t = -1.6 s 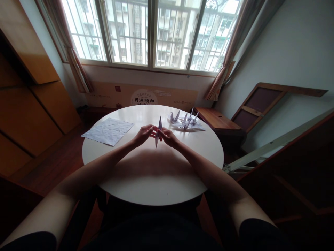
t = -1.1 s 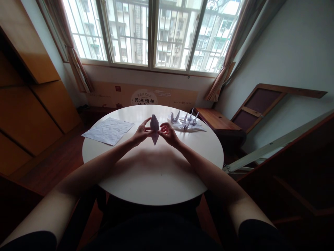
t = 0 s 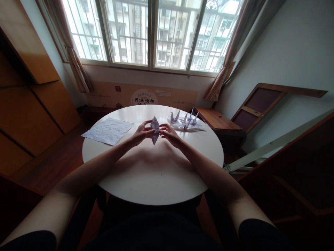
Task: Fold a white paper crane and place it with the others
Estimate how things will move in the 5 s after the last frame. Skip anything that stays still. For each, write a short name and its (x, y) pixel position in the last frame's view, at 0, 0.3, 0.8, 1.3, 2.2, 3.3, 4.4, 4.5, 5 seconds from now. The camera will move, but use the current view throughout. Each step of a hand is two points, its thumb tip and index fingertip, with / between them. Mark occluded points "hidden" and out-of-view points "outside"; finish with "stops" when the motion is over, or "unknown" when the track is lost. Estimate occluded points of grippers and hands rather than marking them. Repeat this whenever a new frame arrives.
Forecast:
left hand: (157, 130)/(154, 121) (156, 131)/(155, 129) (155, 128)/(157, 130) (158, 134)/(158, 124) (156, 128)/(155, 124) (156, 127)/(155, 132) stops
right hand: (158, 131)/(159, 128) (158, 132)/(158, 127) (158, 131)/(157, 131) (158, 130)/(159, 128) (155, 133)/(159, 134) stops

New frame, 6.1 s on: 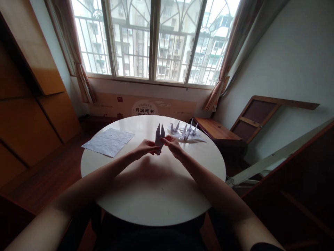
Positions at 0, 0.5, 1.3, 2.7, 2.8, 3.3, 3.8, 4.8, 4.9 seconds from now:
white paper crane: (159, 139) (158, 141) (153, 144) (151, 149) (150, 152) (146, 155) (147, 153) stops
left hand: (162, 147)/(161, 149) (159, 142)/(160, 145) (158, 141)/(159, 143) (158, 144)/(159, 147) (159, 146)/(160, 146) (159, 143)/(159, 146) (159, 141)/(158, 143) stops
right hand: (160, 138)/(164, 141) (159, 140)/(164, 143) (159, 140)/(162, 143) (161, 142)/(164, 143) (161, 142)/(163, 144) (156, 144)/(158, 145) (157, 142)/(159, 144) stops

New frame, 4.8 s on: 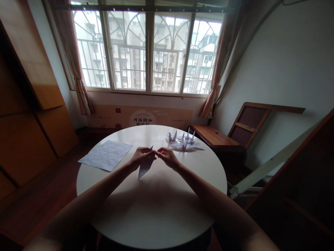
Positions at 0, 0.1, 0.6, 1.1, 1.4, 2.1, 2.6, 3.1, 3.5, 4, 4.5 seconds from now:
white paper crane: (146, 165) (146, 164) (145, 165) (148, 163) (157, 150) (151, 153) (157, 154) (158, 153) (159, 150) stops
left hand: (157, 151)/(155, 154) (157, 152)/(155, 155) (157, 154)/(154, 157) (156, 151)/(157, 149) (155, 148)/(151, 152) (156, 152)/(155, 150) (159, 160)/(156, 148) (157, 154)/(156, 159) (156, 151)/(154, 157) (155, 153)/(154, 156) (154, 154)/(151, 156)
right hand: (154, 152)/(156, 155) (154, 153)/(156, 156) (154, 155)/(158, 157) (152, 158)/(153, 159) (162, 146)/(162, 148) (159, 150)/(156, 149) (160, 149)/(159, 147) (159, 148)/(160, 153) (164, 142)/(164, 147) (162, 145)/(162, 150) (161, 146)/(164, 151)

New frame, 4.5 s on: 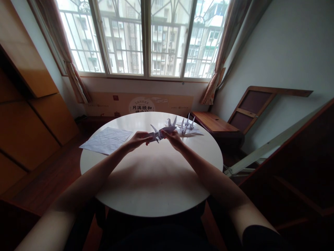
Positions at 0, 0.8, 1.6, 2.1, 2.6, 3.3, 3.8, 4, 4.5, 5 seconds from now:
white paper crane: (158, 135) (157, 135) (158, 134) (156, 133) (156, 130) (149, 133) (155, 127) (157, 123) (162, 128) (161, 126)
left hand: (153, 139)/(151, 141) (152, 138)/(150, 140) (151, 135)/(150, 138) (147, 131)/(147, 128) (142, 131)/(142, 128) (148, 131)/(145, 134) (147, 135)/(147, 132) (149, 136)/(150, 135) (150, 138)/(151, 138) (138, 138)/(136, 133)
right hand: (161, 131)/(163, 136) (161, 130)/(163, 135) (162, 129)/(163, 133) (163, 130)/(165, 132) (164, 129)/(164, 133) (157, 135)/(157, 139) (162, 128)/(160, 130) (162, 125)/(161, 126) (168, 131)/(167, 130) (162, 133)/(161, 133)

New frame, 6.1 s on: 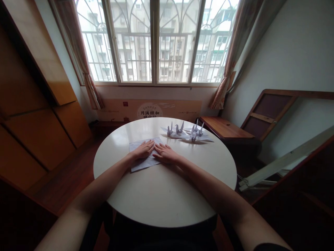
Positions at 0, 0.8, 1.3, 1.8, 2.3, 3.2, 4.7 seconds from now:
creased white paper sheet: (146, 154) (161, 157) stops
left hand: (153, 148)/(156, 143) (157, 151)/(155, 143) (158, 150)/(160, 143) (159, 153)/(160, 146) (155, 150)/(156, 145) stops
right hand: (152, 155)/(152, 146) (157, 152)/(160, 145) (161, 148)/(163, 141) (165, 148)/(168, 142) stops

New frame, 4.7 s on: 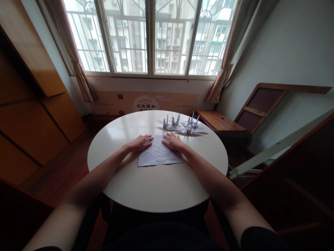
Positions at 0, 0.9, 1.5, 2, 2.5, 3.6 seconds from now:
left hand: (152, 144)/(154, 139) (154, 148)/(156, 141) (149, 142)/(152, 139) (153, 150)/(157, 145) (152, 143)/(151, 137) (153, 146)/(154, 139)
right hand: (162, 141)/(163, 135) (168, 136)/(167, 135) (171, 138)/(167, 140) (167, 137)/(164, 135) (161, 142)/(159, 138) (161, 142)/(161, 137)

